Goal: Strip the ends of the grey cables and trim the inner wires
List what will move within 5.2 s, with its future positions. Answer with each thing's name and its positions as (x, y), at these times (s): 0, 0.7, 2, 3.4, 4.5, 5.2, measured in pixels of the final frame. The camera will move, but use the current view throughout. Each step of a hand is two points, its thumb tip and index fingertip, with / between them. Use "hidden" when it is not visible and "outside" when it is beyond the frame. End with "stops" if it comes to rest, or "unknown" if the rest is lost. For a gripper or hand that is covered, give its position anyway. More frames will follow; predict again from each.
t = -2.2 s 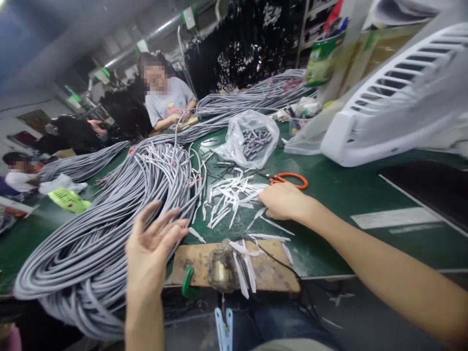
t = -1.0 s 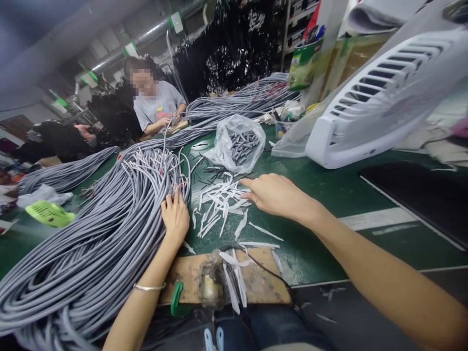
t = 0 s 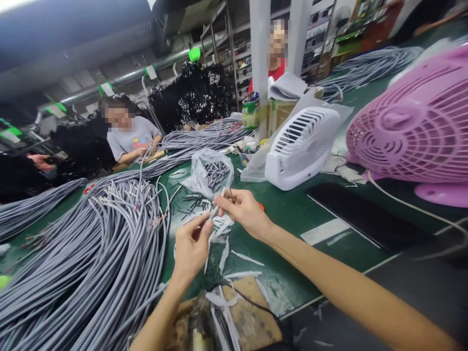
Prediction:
grey cable: (208, 218) (198, 221) (187, 225) (195, 231) (191, 226) (195, 221)
small dark metal blade: (231, 195) (229, 220) hidden (220, 232) hidden (225, 225)
left hand: (211, 221)/(215, 216) (198, 226)/(199, 217) (195, 224)/(198, 220) (197, 230)/(201, 229) (195, 225)/(199, 224) (192, 228)/(197, 227)
right hand: (212, 196)/(218, 207) (212, 208)/(208, 214) (202, 242)/(200, 255) (203, 221)/(206, 233) (199, 249)/(199, 257) (206, 217)/(206, 228)

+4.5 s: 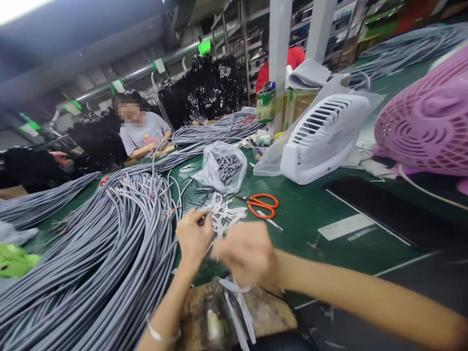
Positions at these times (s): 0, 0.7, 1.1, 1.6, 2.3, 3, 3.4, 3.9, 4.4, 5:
grey cable: (205, 216) (211, 210) (214, 214) (206, 206) (211, 215) (215, 206) (208, 210) (206, 223) (206, 214) (204, 216)
small dark metal blade: hidden (241, 215) (241, 217) (238, 218) (238, 236) (239, 210) (236, 217) hidden hidden hidden
left hand: (210, 215)/(213, 214) (208, 216)/(212, 216) (212, 218)/(216, 219) (208, 210)/(203, 227) (214, 214)/(213, 220) (220, 215)/(216, 213) (213, 213)/(213, 213) (205, 205)/(203, 218) (193, 208)/(191, 212) (202, 220)/(205, 215)
right hand: (217, 234)/(215, 244) (222, 207)/(222, 217) (221, 210)/(223, 225) (220, 210)/(222, 222) (218, 226)/(219, 236) (218, 208)/(217, 209) (215, 215)/(215, 215) (215, 217)/(218, 218) (228, 196)/(228, 199) (224, 214)/(223, 214)

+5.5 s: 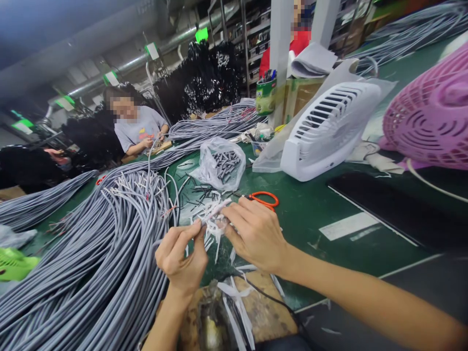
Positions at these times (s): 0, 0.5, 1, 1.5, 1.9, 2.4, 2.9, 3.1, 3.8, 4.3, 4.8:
grey cable: (203, 220) (205, 224) (209, 225) (209, 229) (211, 227) (215, 222) (217, 221) (214, 219) (203, 218) (202, 229) (203, 215)
left hand: (198, 229)/(205, 224) (201, 226)/(206, 227) (204, 227)/(210, 228) (209, 228)/(214, 229) (209, 229)/(216, 221) (213, 230)/(205, 249) (224, 227)/(200, 242) (217, 222)/(194, 237) (210, 220)/(204, 211) (189, 211)/(193, 224) (206, 218)/(208, 216)
right hand: (217, 221)/(217, 215) (228, 209)/(234, 214) (221, 216)/(229, 223) (220, 209)/(228, 217) (221, 206)/(229, 214) (245, 173)/(253, 188) (214, 218)/(218, 198) (214, 219)/(222, 205) (216, 220)/(208, 221) (213, 224)/(210, 229) (216, 223)/(214, 228)

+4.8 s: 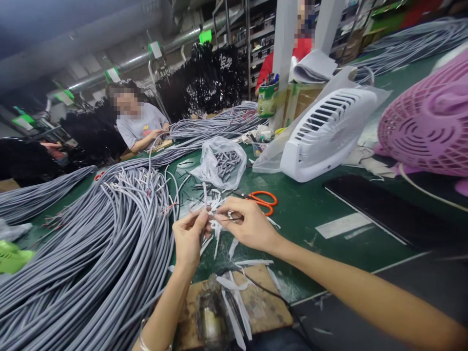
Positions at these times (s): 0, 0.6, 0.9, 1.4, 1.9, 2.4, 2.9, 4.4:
grey cable: (205, 209) (202, 215) (211, 214) (191, 215) (205, 222) (173, 216) (212, 231) (228, 224)
small dark metal blade: (232, 218) (247, 229) (234, 218) (241, 194) (247, 205) (247, 207) (247, 204) (250, 210)
left hand: (209, 211)/(210, 210) (200, 224)/(204, 202) (218, 222)/(211, 200) (197, 215)/(201, 211) (208, 210)/(211, 213) (166, 199)/(171, 207) (229, 253)/(222, 208) (224, 226)/(229, 224)
right hand: (218, 217)/(216, 222) (227, 209)/(227, 213) (219, 209)/(214, 208) (229, 195)/(227, 201) (222, 206)/(226, 212) (224, 204)/(228, 212) (222, 202)/(227, 210) (234, 201)/(232, 218)

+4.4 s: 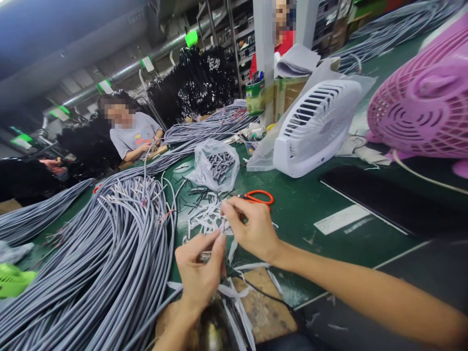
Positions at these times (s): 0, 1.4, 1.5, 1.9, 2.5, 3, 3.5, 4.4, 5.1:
grey cable: (220, 232) (205, 226) (200, 228) (204, 226) (201, 230) (209, 232) (209, 229) (212, 229) (220, 238)
small dark metal blade: (241, 215) (231, 234) (232, 234) (230, 234) (238, 207) hidden hidden hidden (244, 206)
left hand: (217, 234)/(222, 231) (204, 230)/(208, 228) (202, 230)/(207, 228) (206, 229)/(210, 230) (202, 226)/(209, 233) (209, 229)/(215, 238) (209, 232)/(215, 232) (215, 221)/(217, 232) (222, 236)/(225, 244)
right hand: (223, 208)/(224, 225) (217, 225)/(213, 233) (218, 223)/(213, 230) (218, 224)/(214, 233) (218, 202)/(213, 200) (218, 219)/(214, 221) (210, 225)/(219, 228) (218, 220)/(217, 231) (223, 205)/(228, 215)

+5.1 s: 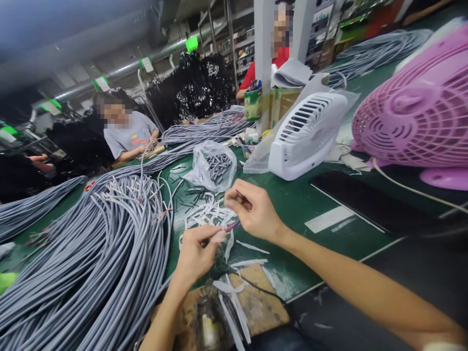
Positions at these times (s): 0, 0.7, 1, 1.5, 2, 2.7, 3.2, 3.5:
grey cable: (219, 234) (197, 230) (199, 230) (204, 228) (207, 219) (212, 227) (196, 219) (187, 216)
small dark metal blade: (244, 202) (245, 193) (246, 193) hidden hidden hidden hidden hidden
orange-handled scissors: (256, 199) (256, 199) (256, 199) (256, 199) (256, 199) (256, 199) (256, 199) (245, 204)
left hand: (221, 231)/(223, 240) (197, 217)/(200, 211) (199, 216)/(202, 217) (202, 239)/(207, 217) (207, 223)/(212, 224) (209, 230)/(219, 227) (201, 218)/(204, 217) (193, 216)/(191, 204)
right hand: (223, 201)/(228, 211) (222, 196)/(227, 203) (226, 191)/(228, 194) (208, 218)/(213, 221) (211, 217)/(211, 221) (220, 207)/(222, 217) (238, 220)/(237, 218) (248, 205)/(244, 200)

